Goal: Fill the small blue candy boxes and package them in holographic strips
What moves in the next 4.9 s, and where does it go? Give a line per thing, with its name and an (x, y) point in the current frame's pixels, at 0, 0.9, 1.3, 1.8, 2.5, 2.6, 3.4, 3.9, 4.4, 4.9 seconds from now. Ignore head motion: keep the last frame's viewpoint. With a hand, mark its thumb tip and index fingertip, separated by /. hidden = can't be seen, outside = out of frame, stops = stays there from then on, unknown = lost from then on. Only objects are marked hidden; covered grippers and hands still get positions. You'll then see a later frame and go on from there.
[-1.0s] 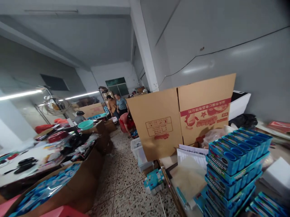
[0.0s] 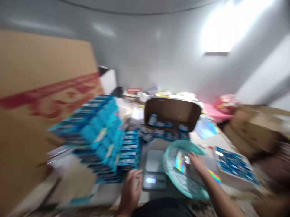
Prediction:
holographic sticker sheet: (195, 167) (200, 174) (187, 174) (165, 174) (161, 169) (161, 169) (168, 164) (189, 171) stops
small holographic sticker strip: hidden hidden hidden hidden hidden hidden (153, 156) (141, 143) (136, 139) (136, 140)
left hand: (141, 176)/(145, 172) (151, 177)/(154, 173) (162, 155)/(167, 149) (154, 156)/(155, 150) (144, 157)/(150, 150) (143, 156)/(149, 149) (146, 161)/(149, 161) (140, 140)/(137, 143) (133, 136)/(132, 136) (131, 138)/(132, 136)
right hand: (183, 155)/(183, 152) (214, 165)/(212, 166) (203, 165)/(199, 168) (165, 159)/(160, 156) (158, 154)/(152, 155) (158, 155)/(152, 156) (169, 145)/(165, 146) (166, 144)/(164, 139) (137, 138)/(140, 140) (137, 138)/(143, 141)

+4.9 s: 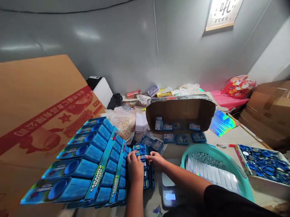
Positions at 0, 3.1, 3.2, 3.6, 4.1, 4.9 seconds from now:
holographic sticker sheet: (212, 178) (163, 187) (170, 193) (173, 201) (175, 203) (172, 208)
left hand: (137, 156)/(138, 152) outside/(149, 212) outside/(148, 209) (149, 212)/(154, 205) (149, 208)/(157, 209) (154, 211)/(160, 211)

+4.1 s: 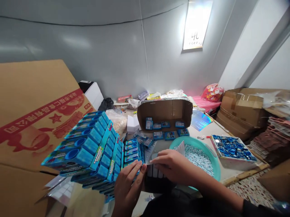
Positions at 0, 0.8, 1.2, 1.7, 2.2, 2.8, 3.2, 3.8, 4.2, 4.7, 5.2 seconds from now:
holographic sticker sheet: (161, 175) (159, 179) (159, 178) (158, 176) (157, 175) (158, 180) (158, 179) (158, 180) (156, 176) (155, 177) (157, 179)
left hand: (140, 173)/(145, 166) (143, 171)/(148, 170) (143, 169)/(147, 161) (139, 172)/(145, 166) (138, 172)/(143, 164) (146, 170)/(146, 163) (148, 173)/(150, 170) (145, 173)/(145, 168) (140, 173)/(147, 165) (142, 172)/(146, 164) (143, 173)/(147, 168)
right hand: (155, 165)/(151, 170) (155, 167)/(152, 173) (156, 166)/(154, 171) (155, 165)/(152, 170) (155, 165)/(153, 171) (152, 166)/(148, 168) (152, 167)/(149, 173) (150, 167)/(147, 173) (149, 166)/(144, 172) (149, 165)/(144, 173) (150, 167)/(148, 175)

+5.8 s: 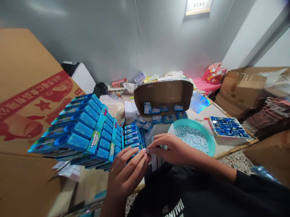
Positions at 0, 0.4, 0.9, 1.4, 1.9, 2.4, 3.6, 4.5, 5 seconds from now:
holographic sticker sheet: (159, 161) (159, 161) (159, 159) (189, 133) (180, 129) (180, 129) (180, 128) (160, 136) (169, 150)
small holographic sticker strip: hidden hidden (148, 151) (136, 148) (132, 125) (132, 127) hidden hidden hidden
left hand: (146, 158)/(148, 157) (147, 156)/(149, 152) (144, 157)/(148, 157) (136, 149)/(131, 145) (131, 124)/(129, 124) (130, 126)/(128, 128) (146, 147)/(150, 145) (153, 142)/(143, 134) (149, 152)/(118, 125)
right hand: (150, 150)/(146, 155) (152, 149)/(147, 154) (152, 146)/(148, 150) (192, 120)/(188, 121) (142, 127)/(141, 123) (134, 128)/(135, 125) (179, 122)/(177, 118) (174, 123)/(169, 121) (179, 144)/(172, 143)

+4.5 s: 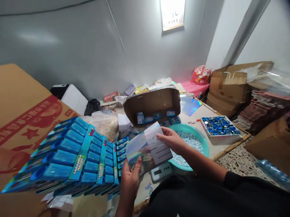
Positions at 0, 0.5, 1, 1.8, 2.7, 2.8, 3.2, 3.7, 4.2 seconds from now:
holographic sticker sheet: (148, 149) (154, 163) (142, 161) (142, 163) (148, 161) (143, 171) (146, 168) (146, 165) (144, 171)
left hand: (140, 157)/(132, 148) (133, 169)/(99, 147) (123, 159)/(112, 147) (133, 184)/(119, 162) (150, 177)/(147, 157) (160, 174)/(160, 161) (156, 166)/(158, 155) (155, 164)/(159, 154) (158, 166)/(160, 158)
right hand: (156, 135)/(154, 132) (161, 156)/(156, 156) (169, 146)/(164, 125) (173, 160)/(164, 141) (168, 165)/(170, 166) (166, 166)/(168, 166) (163, 160)/(163, 161) (160, 161)/(163, 168) (162, 158)/(159, 168)

